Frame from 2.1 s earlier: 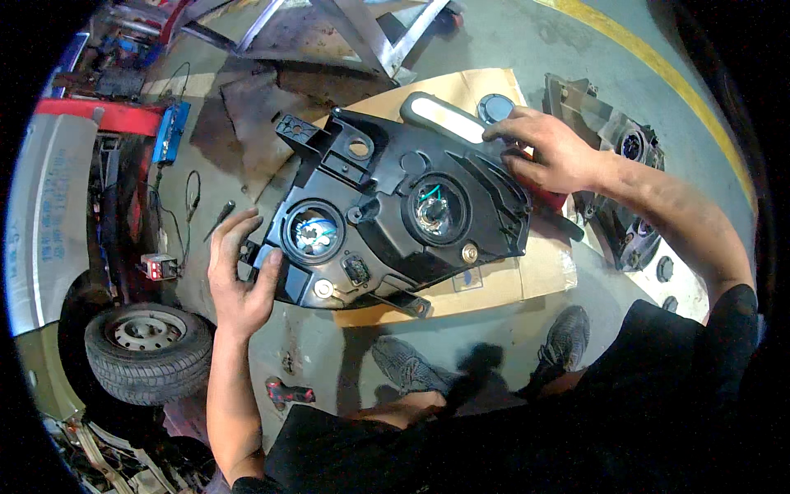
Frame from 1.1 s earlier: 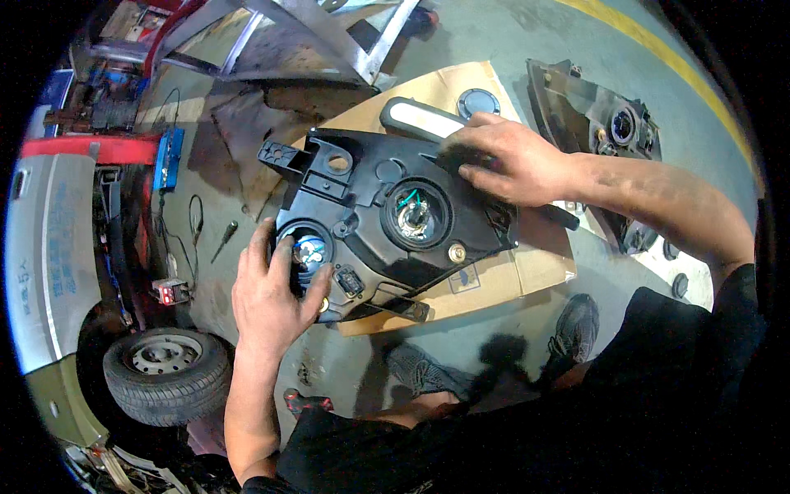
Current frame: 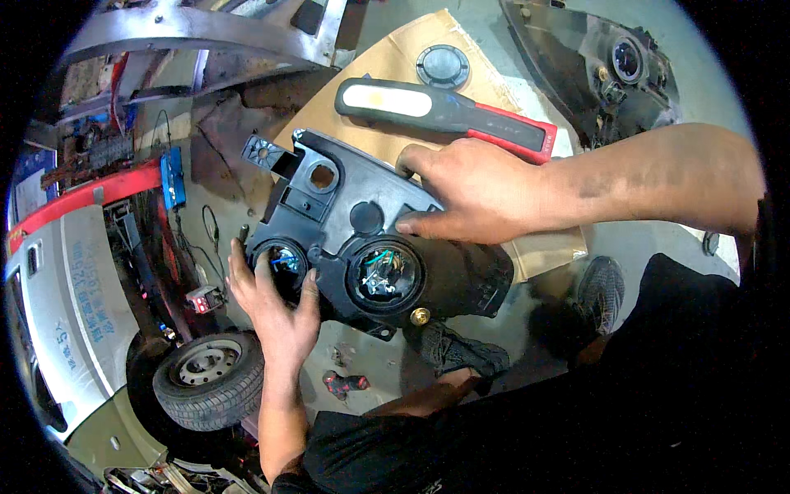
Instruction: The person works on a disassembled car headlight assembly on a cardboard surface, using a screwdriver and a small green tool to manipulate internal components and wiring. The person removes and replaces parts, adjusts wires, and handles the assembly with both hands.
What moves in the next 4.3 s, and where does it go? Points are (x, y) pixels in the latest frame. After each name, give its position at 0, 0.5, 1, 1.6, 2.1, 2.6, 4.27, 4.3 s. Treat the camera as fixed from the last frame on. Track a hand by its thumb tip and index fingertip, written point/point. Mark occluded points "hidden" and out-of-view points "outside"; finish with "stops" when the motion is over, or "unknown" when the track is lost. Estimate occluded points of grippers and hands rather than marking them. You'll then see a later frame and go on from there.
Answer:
clean black headlight assembly: (360, 245) (361, 249) (366, 250) (358, 245) (363, 245) (365, 251) (347, 251) (342, 257)
left hand: (306, 279)/(265, 251) (308, 279)/(269, 256) (303, 277)/(265, 260) (287, 285)/(265, 260) (287, 281)/(262, 259) (282, 279)/(259, 259) (274, 272)/(265, 269) (274, 272)/(266, 270)

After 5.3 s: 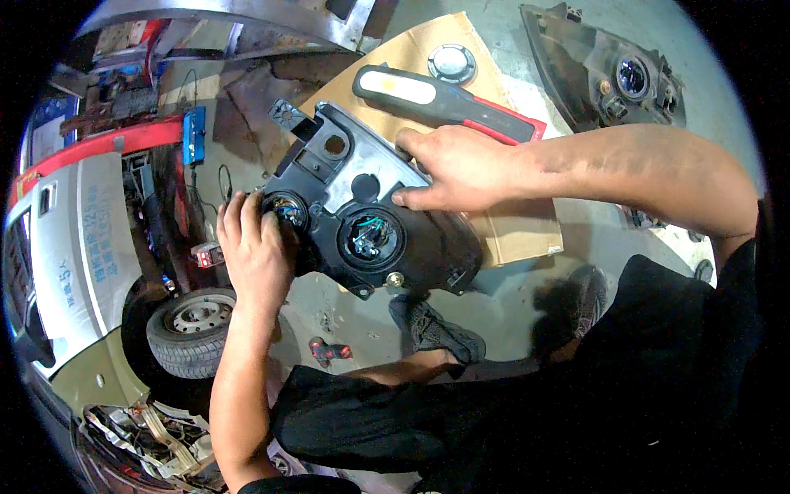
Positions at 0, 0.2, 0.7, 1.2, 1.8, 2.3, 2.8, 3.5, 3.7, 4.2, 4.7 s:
clean black headlight assembly: (351, 211) (351, 208) (341, 207) (348, 206) (373, 172) stops
dusty gray headlight assembly: (610, 89) (610, 89) (610, 89) (621, 114) (608, 108) stops
left hand: (281, 231)/(270, 215) (297, 246)/(286, 231) (291, 250)/(282, 232) (283, 227)/(269, 216) (554, 103)/(569, 69) (601, 78)/(587, 24) (602, 69)/(587, 25) (604, 65)/(589, 28) stops
right hand: (401, 198)/(411, 159) (399, 191)/(409, 153) (418, 162)/(441, 122) (673, 168)/(676, 165) (620, 88)/(626, 83) (619, 99)/(621, 81) (617, 87)/(621, 84) (617, 88)/(625, 95) (621, 92)/(625, 91) (622, 91)/(625, 88) (624, 92)/(631, 87)

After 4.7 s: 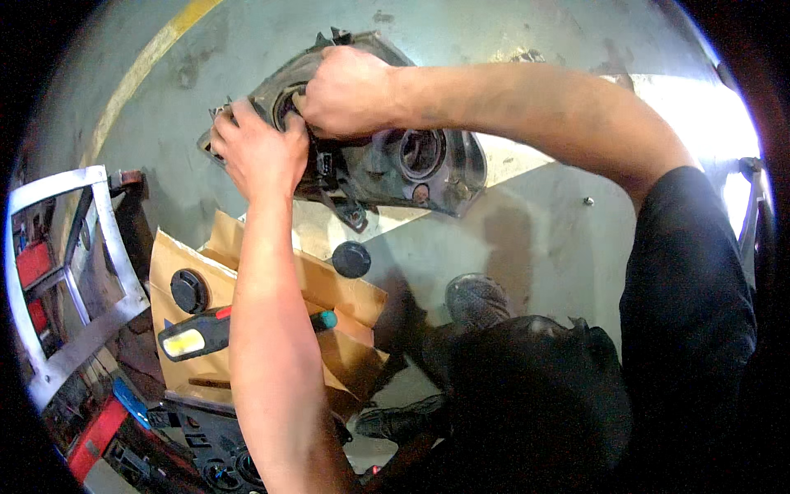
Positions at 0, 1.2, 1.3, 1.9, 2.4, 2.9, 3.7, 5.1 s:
left hand: (290, 113)/(242, 100) (285, 111)/(244, 98) (286, 110)/(244, 98) (284, 119)/(245, 97) (290, 118)/(245, 98) (265, 120)/(255, 94) (300, 132)/(253, 91) (296, 150)/(259, 90)

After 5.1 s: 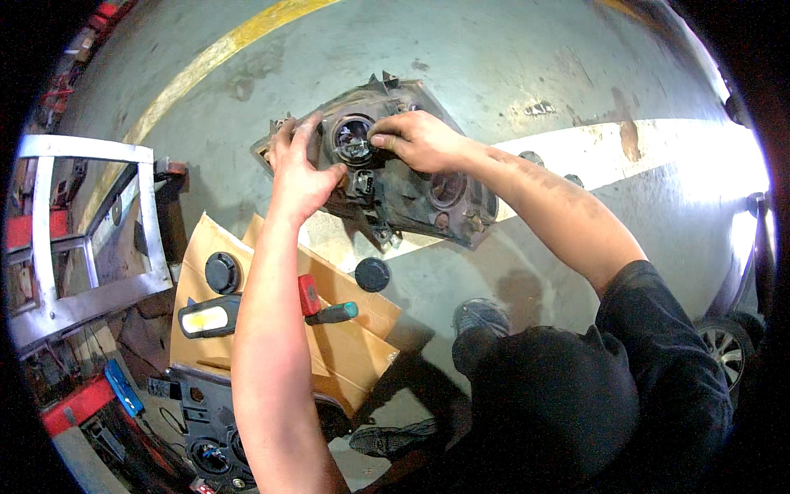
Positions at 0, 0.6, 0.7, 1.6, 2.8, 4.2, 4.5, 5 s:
dusty gray headlight assembly: (385, 167) (384, 167) (383, 165) (381, 166) (380, 178) (358, 171) stops
small halogen bulb: (358, 147) (357, 154) (355, 153) (354, 155) (342, 172) (181, 474) (175, 491) outside
left hand: (339, 169)/(316, 112) (361, 167)/(351, 143) (361, 166)/(353, 145) (358, 174)/(349, 164) (355, 175)/(348, 168) (161, 475)/(179, 457) outside/(168, 475) outside
right hand: (376, 143)/(373, 135) (373, 152)/(369, 145) (372, 154)/(369, 146) (367, 167)/(362, 158) (363, 172)/(359, 165) (237, 350)/(203, 333) (190, 493)/(180, 462) outside/(197, 475)

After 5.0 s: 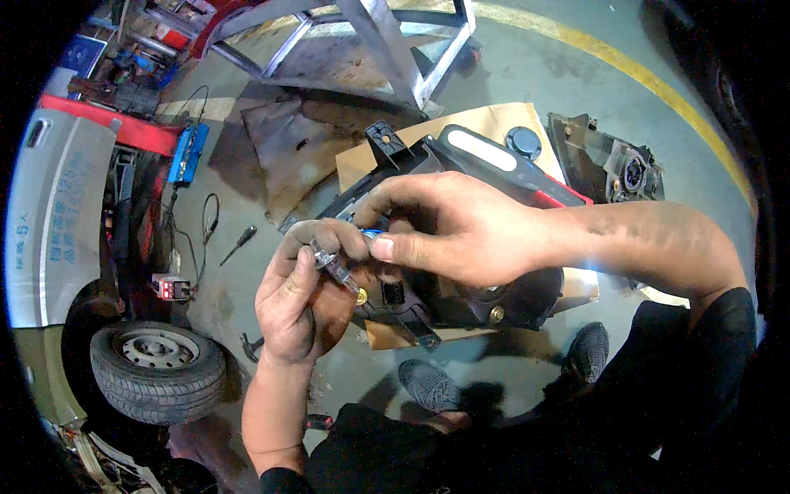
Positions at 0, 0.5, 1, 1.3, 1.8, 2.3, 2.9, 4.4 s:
small halogen bulb: (333, 267) (330, 263) (354, 252) (365, 262) (381, 256) hidden hidden hidden
left hand: (294, 251)/(329, 237) (298, 264)/(311, 245) (327, 268)/(325, 251) (354, 281)/(341, 269) (375, 283)/(354, 268) (272, 348)/(268, 338) outside (165, 354)/(210, 356)
right hand: (379, 254)/(370, 231) (376, 280)/(367, 265) (389, 254)/(379, 237) (396, 253)/(380, 234) (402, 262)/(392, 235) (657, 213)/(659, 226) unknown

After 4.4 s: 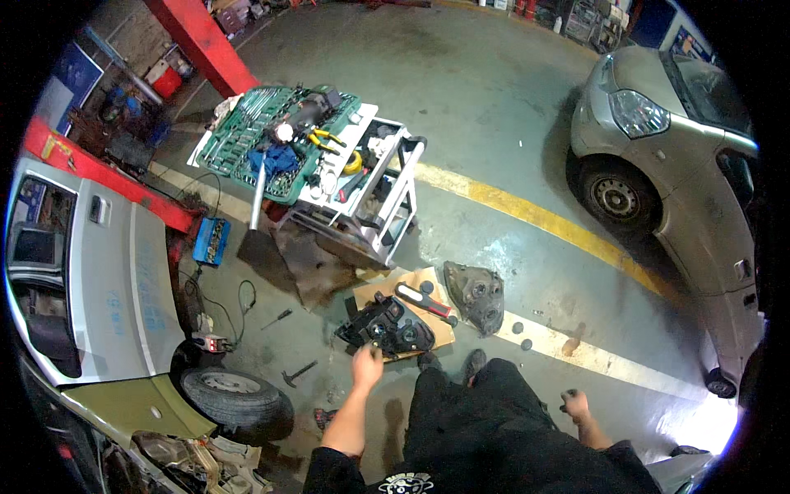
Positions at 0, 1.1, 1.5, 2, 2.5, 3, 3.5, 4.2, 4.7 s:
small green bulb box: hidden hidden hidden hidden hidden hidden (361, 354) (402, 442) (474, 476)
left hand: (379, 351)/(375, 353) (413, 454)/(415, 453) (456, 465)/(459, 465) (461, 478)/(462, 477) (426, 484)/(435, 483) (450, 482)/(454, 484) (375, 393)/(360, 381) (404, 449)/(402, 430) (471, 483)/(475, 466)
right hand: (564, 394)/(566, 394) (366, 214)/(366, 209) (355, 210)/(356, 203) (349, 212)/(353, 204) (356, 204)/(354, 203) (356, 203)/(345, 196) (378, 367)/(368, 342) (413, 450)/(416, 427) (493, 471)/(479, 470)

